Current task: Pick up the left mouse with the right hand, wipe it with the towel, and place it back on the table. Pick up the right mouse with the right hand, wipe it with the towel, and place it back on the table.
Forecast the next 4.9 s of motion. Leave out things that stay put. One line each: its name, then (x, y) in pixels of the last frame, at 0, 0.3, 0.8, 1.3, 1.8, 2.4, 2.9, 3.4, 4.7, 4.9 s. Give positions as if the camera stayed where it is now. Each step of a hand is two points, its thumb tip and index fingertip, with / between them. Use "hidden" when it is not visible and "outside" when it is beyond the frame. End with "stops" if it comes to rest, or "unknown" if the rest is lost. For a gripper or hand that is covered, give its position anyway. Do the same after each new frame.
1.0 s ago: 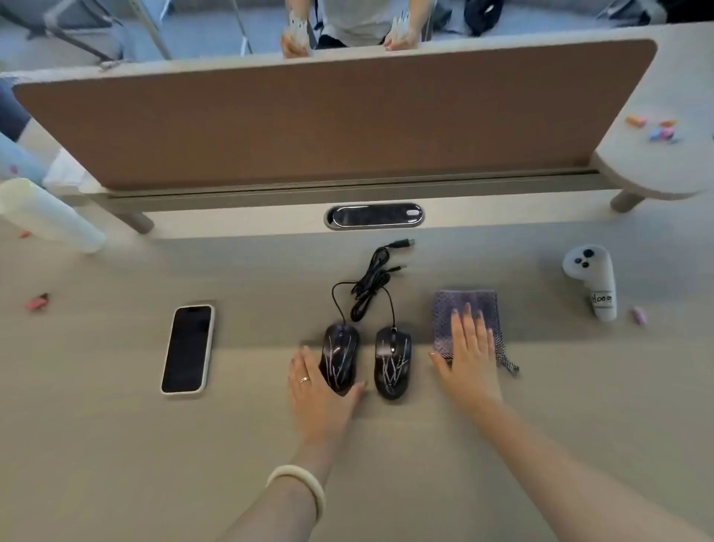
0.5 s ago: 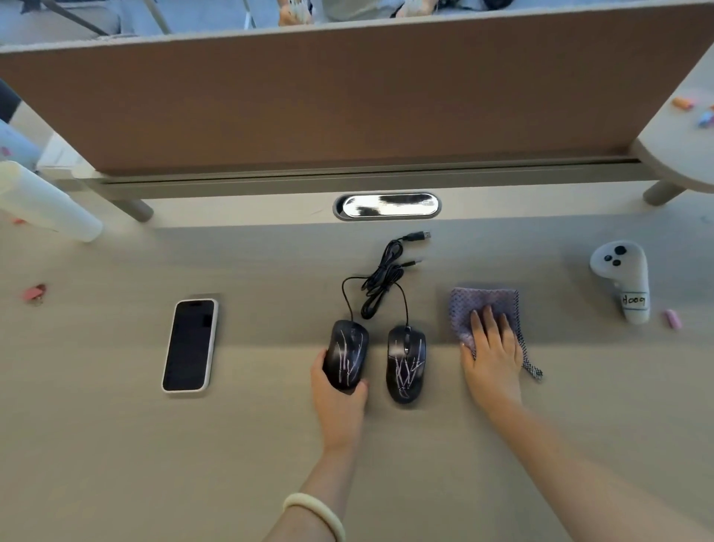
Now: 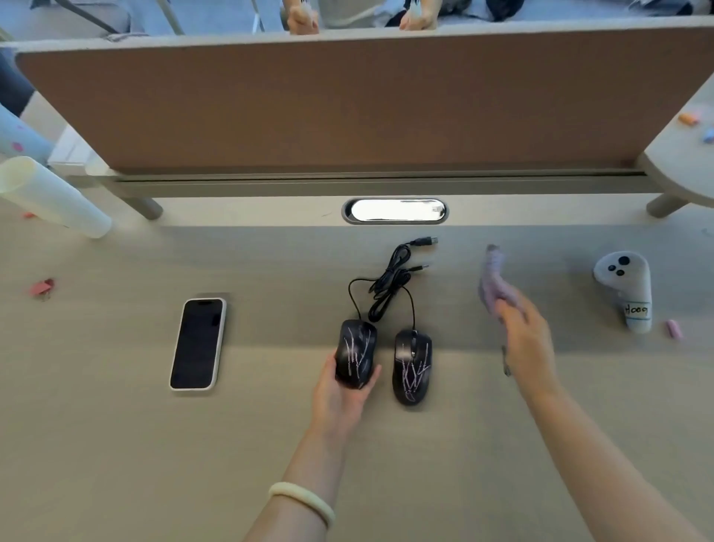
black wired mouse: (412, 367) (412, 367) (412, 367) (412, 367) (412, 367) (412, 367) (412, 367) (418, 356) (400, 376) (403, 366)
purple towel: (495, 291) (347, 349) (348, 317) (350, 310) (356, 302) (458, 326) (490, 340) (501, 346) (407, 338) (410, 327)
left hand: (335, 357)/(351, 347) (343, 346)/(372, 339) (341, 346)/(360, 335) (349, 337)/(367, 328) (341, 348)/(363, 329) (329, 352)/(329, 339) (419, 409)/(377, 370) (437, 378)/(404, 346) (395, 359)/(420, 345) (389, 358)/(416, 343)
right hand: (497, 299)/(487, 276) (348, 389)/(337, 350) (340, 339)/(336, 315) (350, 332)/(342, 312) (364, 310)/(347, 303) (476, 309)/(461, 301) (508, 321)/(492, 310) (519, 329)/(499, 316) (400, 367)/(393, 335) (404, 355)/(401, 321)

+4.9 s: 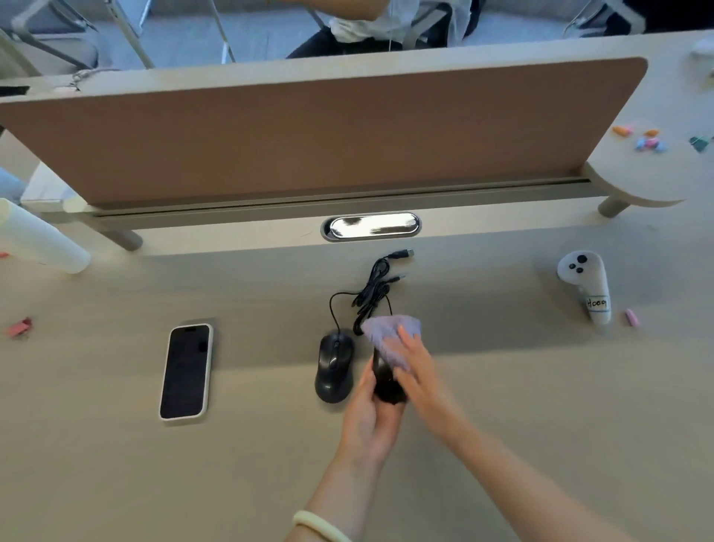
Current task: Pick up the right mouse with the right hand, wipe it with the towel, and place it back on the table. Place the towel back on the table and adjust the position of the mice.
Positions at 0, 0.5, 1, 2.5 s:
purple towel: (392, 336) (393, 353) (436, 336) (466, 344)
left hand: (375, 368)/(399, 352) (382, 366)/(408, 353) (374, 370)/(388, 351) (295, 409)/(291, 386)
right hand: (388, 364)/(383, 331) (389, 385)/(381, 355) (444, 332)/(433, 324) (440, 377)/(447, 343)

